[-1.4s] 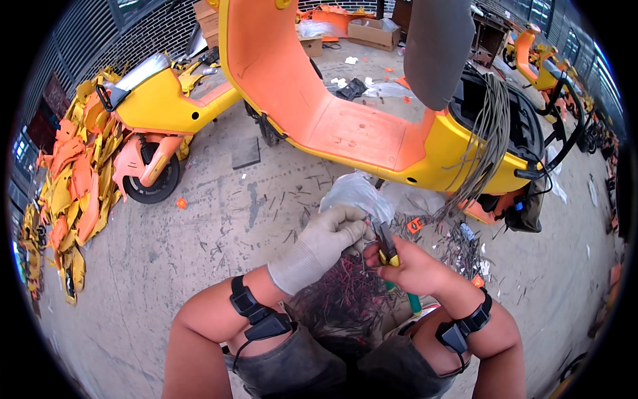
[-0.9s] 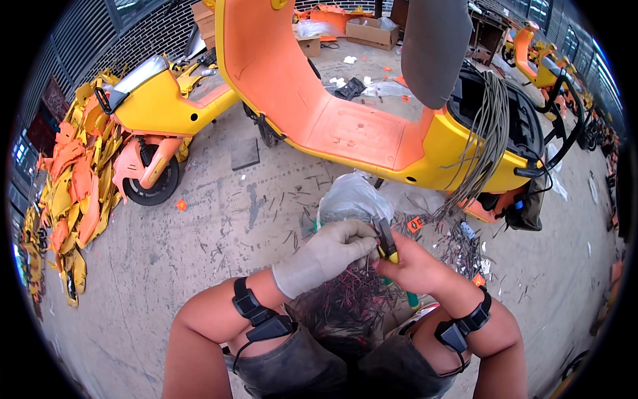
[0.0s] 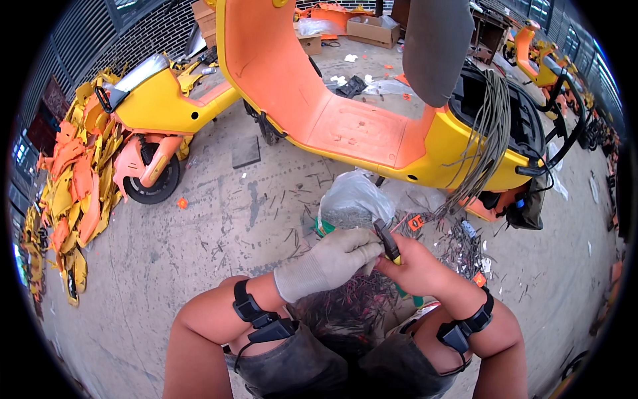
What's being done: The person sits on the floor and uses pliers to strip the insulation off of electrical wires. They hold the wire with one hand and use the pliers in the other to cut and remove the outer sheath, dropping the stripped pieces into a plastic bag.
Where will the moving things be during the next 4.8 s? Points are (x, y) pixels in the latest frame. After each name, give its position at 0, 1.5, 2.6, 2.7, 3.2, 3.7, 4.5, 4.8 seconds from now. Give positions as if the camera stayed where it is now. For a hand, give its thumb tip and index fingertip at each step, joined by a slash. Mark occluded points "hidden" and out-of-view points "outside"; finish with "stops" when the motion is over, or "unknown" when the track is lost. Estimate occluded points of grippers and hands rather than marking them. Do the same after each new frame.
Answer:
pliers with green and yellow handles: (390, 245) (395, 250) (396, 253) (397, 254) (401, 257) (404, 257) (407, 260) (415, 264)
thin electrical wire: (380, 249) (375, 247) (375, 247) (375, 248) (369, 248) (366, 248) (358, 244) (307, 203)
left hand: (380, 247)/(376, 258) (371, 250)/(369, 247) (371, 253)/(369, 250) (369, 252)/(368, 248) (359, 244)/(358, 236) (352, 240)/(350, 238) (341, 233)/(339, 236) (299, 195)/(300, 201)
right hand: (374, 263)/(369, 242) (388, 261)/(383, 240) (387, 265)/(393, 254) (385, 266)/(393, 255) (391, 267)/(402, 258) (393, 272)/(401, 263) (393, 271)/(403, 265) (404, 274)/(408, 271)

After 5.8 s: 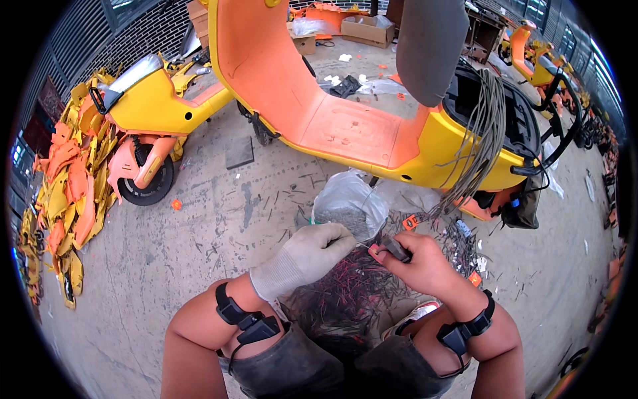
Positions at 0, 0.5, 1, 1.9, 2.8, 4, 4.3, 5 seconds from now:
pliers with green and yellow handles: (398, 250) (396, 251) (403, 250) (401, 242) (402, 252) (381, 256) (398, 241) (382, 257)
thin electrical wire: (363, 244) (362, 247) (355, 243) (359, 246) (356, 242) (357, 231) (353, 228) (358, 251)
left hand: (350, 242)/(349, 237) (351, 244)/(350, 237) (339, 235)/(337, 235) (350, 245)/(347, 240) (339, 230)/(334, 229) (352, 233)/(350, 229) (344, 225)/(344, 223) (348, 229)/(352, 228)
right hand: (382, 261)/(387, 250) (386, 264)/(385, 257) (385, 259)/(387, 258) (384, 247)/(389, 234) (385, 263)/(384, 264) (361, 267)/(361, 220) (371, 250)/(375, 218) (377, 282)/(360, 258)

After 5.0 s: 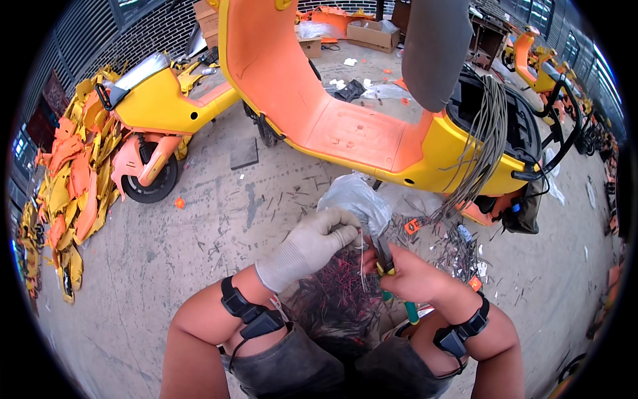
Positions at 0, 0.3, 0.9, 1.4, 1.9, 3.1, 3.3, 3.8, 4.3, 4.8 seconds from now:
pliers with green and yellow handles: (385, 258) (382, 253) (382, 252) (383, 259) (386, 264) (391, 255) (388, 256) (388, 254) (394, 250) (398, 251)
thin electrical wire: (362, 251) (370, 257) (379, 268) (375, 264) (376, 269) (368, 251) (369, 253) (370, 254) (373, 257) (365, 250)
left hand: (353, 230)/(357, 228) (361, 241)/(363, 239) (369, 253)/(365, 255) (371, 265)/(363, 273) (367, 271)/(365, 273) (361, 249)/(359, 250) (362, 255)/(359, 252) (364, 261)/(361, 257) (364, 256)/(362, 253) (354, 245)/(354, 240)
right hand: (380, 282)/(364, 259) (374, 277)/(356, 250) (371, 264)/(365, 227) (369, 275)/(360, 243) (369, 287)/(357, 264) (376, 256)/(378, 246) (375, 263)/(379, 253) (373, 266)/(381, 260) (378, 264)/(380, 261) (380, 264)/(381, 264)

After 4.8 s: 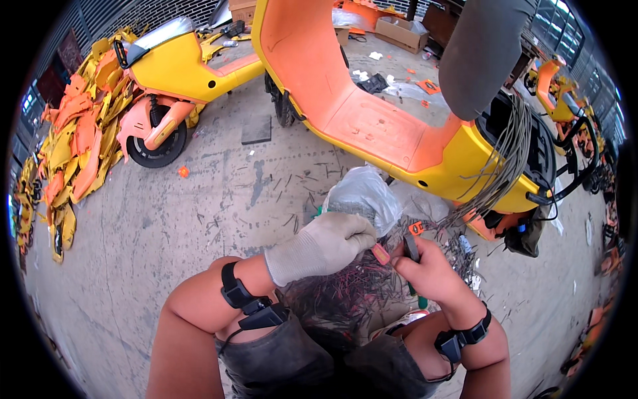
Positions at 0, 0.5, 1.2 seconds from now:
thin electrical wire: (381, 246) (365, 235) (377, 221)
left hand: (371, 239)/(370, 234) (348, 223)/(349, 227) (369, 224)/(367, 209)

